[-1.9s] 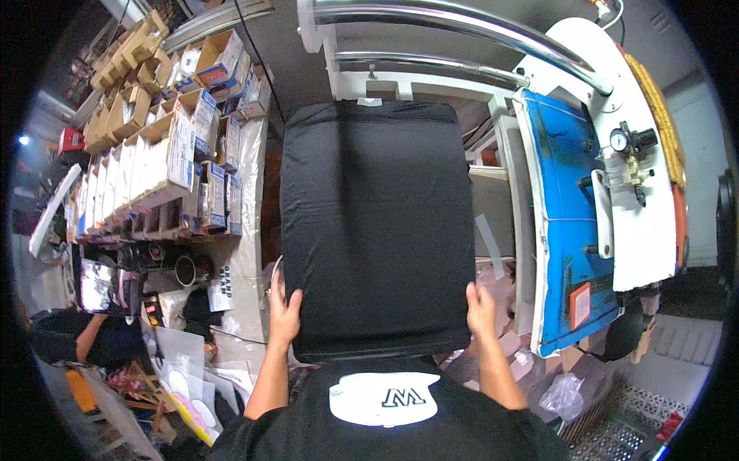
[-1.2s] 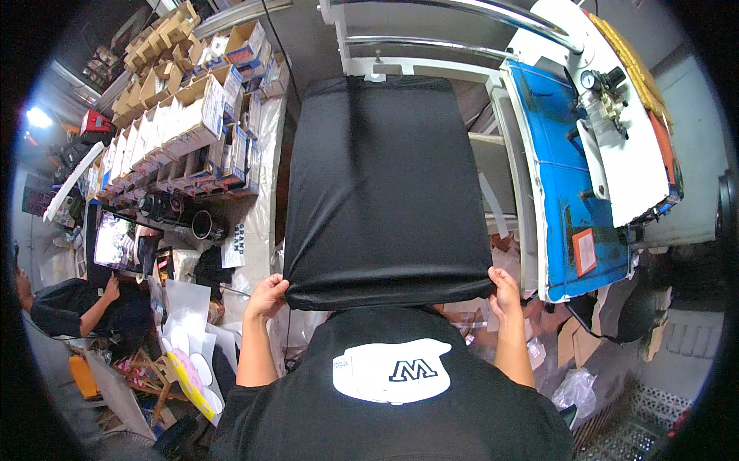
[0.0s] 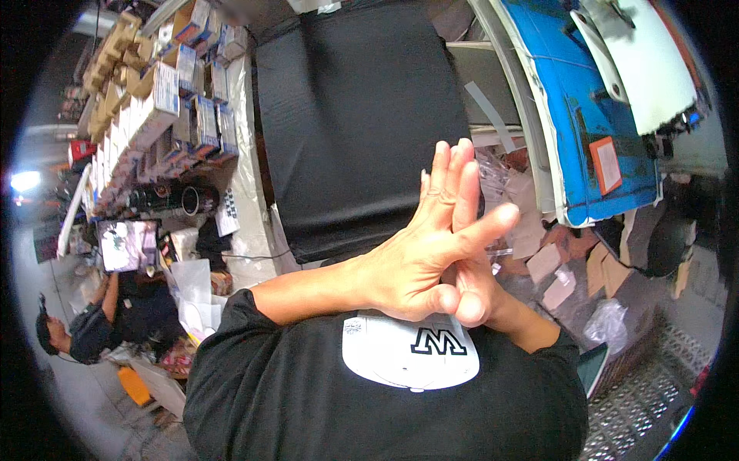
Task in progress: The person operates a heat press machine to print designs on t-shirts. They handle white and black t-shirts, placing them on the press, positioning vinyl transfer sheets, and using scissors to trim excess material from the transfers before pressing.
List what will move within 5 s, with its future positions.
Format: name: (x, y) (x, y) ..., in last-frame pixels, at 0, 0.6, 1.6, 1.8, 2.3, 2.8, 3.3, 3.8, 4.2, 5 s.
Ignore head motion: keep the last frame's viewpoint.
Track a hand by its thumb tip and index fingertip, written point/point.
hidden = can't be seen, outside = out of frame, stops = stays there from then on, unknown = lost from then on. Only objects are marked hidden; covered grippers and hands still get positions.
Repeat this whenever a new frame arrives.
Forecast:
left hand: (444, 325)/(502, 205) (411, 400)/(480, 226) (289, 240)/(233, 185) (314, 223)/(245, 163) (414, 239)/(413, 232) (282, 202)/(291, 201) (279, 232)/(282, 231) (205, 230)/(225, 199) (271, 193)/(279, 187) (271, 234)/(274, 225)
right hand: (397, 330)/(362, 266) (419, 240)/(347, 217) (387, 203)/(379, 178) (382, 223)/(372, 193) (398, 205)/(393, 191) (487, 158)/(482, 160) (498, 190)/(495, 190) (497, 180)/(489, 179) (498, 181)/(492, 179) (493, 184)/(487, 180)

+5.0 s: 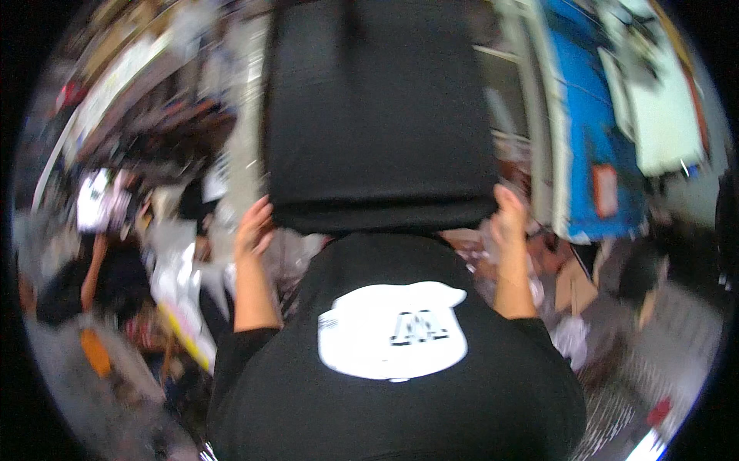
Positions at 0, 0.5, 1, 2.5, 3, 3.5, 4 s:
black t-shirt: (379, 109) (387, 101) (388, 90) (388, 92) (383, 104) stops
left hand: (266, 205)/(269, 196) (281, 199)/(297, 196) (278, 50)/(305, 59) (324, 3)/(321, 5) (273, 136)/(270, 129) (192, 278)/(179, 282) (162, 320)/(165, 319)
right hand: (499, 188)/(493, 184) (495, 185)/(476, 183) (494, 40)/(464, 47) (437, 1)/(449, 1) (509, 106)/(514, 96) (432, 48)/(427, 40) (417, 54)/(410, 48)

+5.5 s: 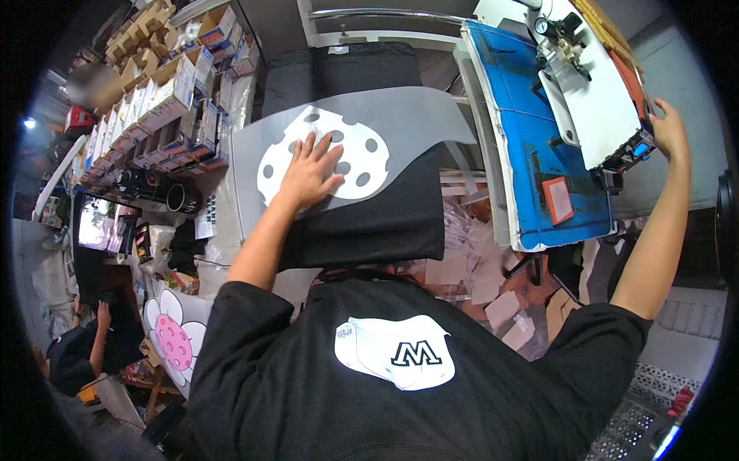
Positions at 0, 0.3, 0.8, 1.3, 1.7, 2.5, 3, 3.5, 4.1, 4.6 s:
yellow dotted heart transfer sheet: (326, 156) (313, 169) (310, 163) (327, 169) (327, 167) (327, 172) (320, 185) (306, 146) (318, 144) (319, 144)
black-handled scissors: (654, 108) (642, 185) (416, 236) (397, 232) (398, 230) (398, 226) (394, 194) (440, 172) (386, 242) (386, 237)
left hand: (338, 179)/(338, 150) (389, 225)/(391, 190) (364, 206)/(366, 201) (364, 216)/(370, 207) (365, 214)/(370, 207) (361, 222)/(369, 215) (356, 241)/(362, 235) (333, 189)/(312, 169) (364, 202)/(370, 191) (371, 200)/(374, 193)
right hand: (654, 109)/(656, 101) (604, 173)/(601, 158) (415, 259)/(413, 245) (391, 242)/(391, 233) (390, 241)/(393, 233) (390, 232)/(393, 228) (387, 197)/(389, 197) (429, 192)/(430, 179) (379, 252)/(380, 244) (377, 244)/(381, 239)

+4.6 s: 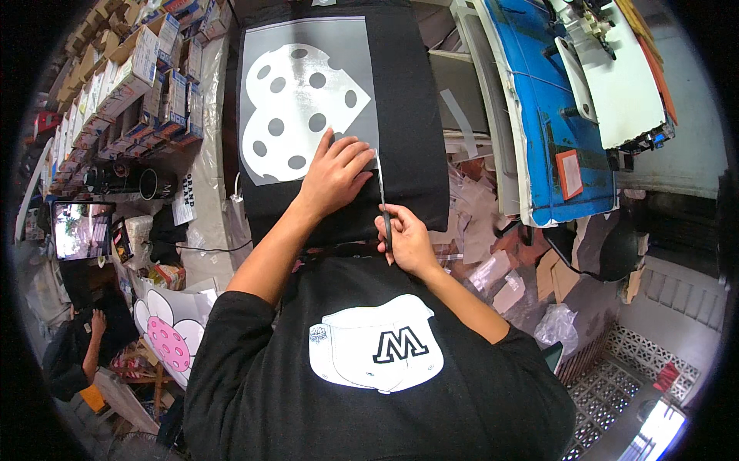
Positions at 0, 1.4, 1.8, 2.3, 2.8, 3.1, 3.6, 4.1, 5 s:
yellow dotted heart transfer sheet: (304, 108) (306, 135) (312, 143) (311, 109) (307, 112) (306, 114) (310, 126) (306, 135) (310, 104)
black-handled scissors: (385, 207) (390, 125) (418, 98) (403, 215) (393, 198) (391, 200) (393, 174) (394, 157) (397, 213)
thin strip of clear transfer film: hidden (395, 186) (407, 176) (424, 195) (414, 185) (415, 186) (412, 182) (421, 155) (418, 172)
left hand: (365, 167)/(369, 159) (365, 205)/(372, 197) (359, 208)/(336, 175) (326, 136)/(317, 110) (373, 163)/(377, 157) (372, 165)/(377, 158) (374, 179)/(381, 169) (372, 190)/(378, 181) (321, 145)/(314, 115)
right hand: (375, 217)/(378, 210) (384, 130)/(379, 130) (409, 101)/(411, 108) (402, 230)/(396, 218) (386, 205)/(382, 201) (385, 208)/(382, 203) (384, 181)/(382, 182) (391, 165)/(382, 161) (395, 229)/(389, 217)

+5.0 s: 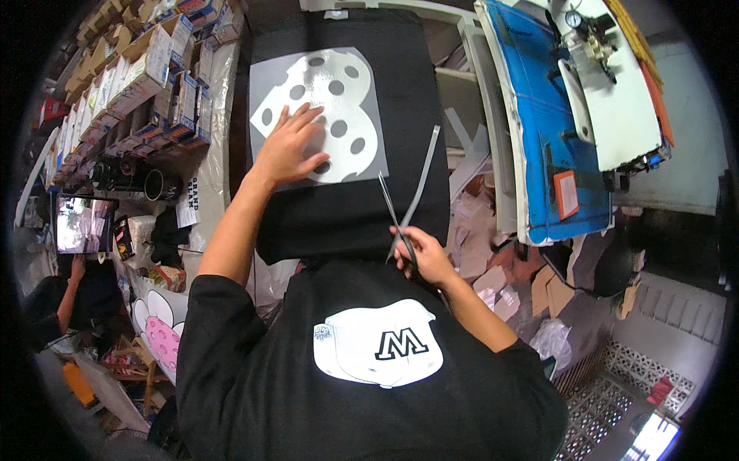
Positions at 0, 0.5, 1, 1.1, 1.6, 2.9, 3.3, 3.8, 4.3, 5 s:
yellow dotted heart transfer sheet: (319, 118) (311, 120) (312, 124) (312, 124) (313, 127) (309, 146) (311, 157) (369, 127) (344, 106) (340, 93)
black-handled scissors: (398, 227) (400, 231) (386, 212) (385, 210) (384, 210) (385, 161) (384, 149) (492, 220) (496, 300) (683, 146)
thin strip of clear transfer film: (420, 188) (414, 200) (406, 190) (407, 190) (405, 191) (401, 146) (403, 138) (485, 216) hidden hidden
left hand: (328, 158)/(322, 128) (363, 173)/(367, 161) (368, 177)/(371, 171) (368, 177)/(371, 171) (367, 179)/(370, 174) (368, 203)/(374, 197) (362, 217)/(369, 210) (266, 84)/(272, 84) (280, 89)/(275, 81) (297, 135)/(291, 117)
right hand: (396, 243)/(391, 230) (397, 242)/(390, 234) (379, 220)/(377, 214) (378, 219)/(376, 212) (376, 217)/(376, 214) (380, 162)/(372, 164) (377, 154)/(371, 155) (474, 237)/(490, 217) (492, 297)/(502, 294) (682, 165)/(688, 156)

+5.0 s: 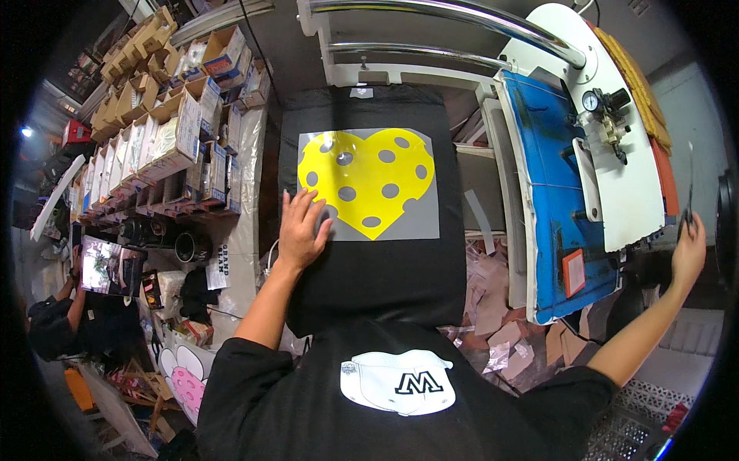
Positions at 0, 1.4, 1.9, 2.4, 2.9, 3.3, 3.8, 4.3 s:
left hand: (327, 222)/(322, 204) (315, 253)/(304, 231) (318, 248)/(313, 227) stops
right hand: (687, 225)/(693, 213) (430, 249)/(443, 229) (417, 243)/(432, 221) stops

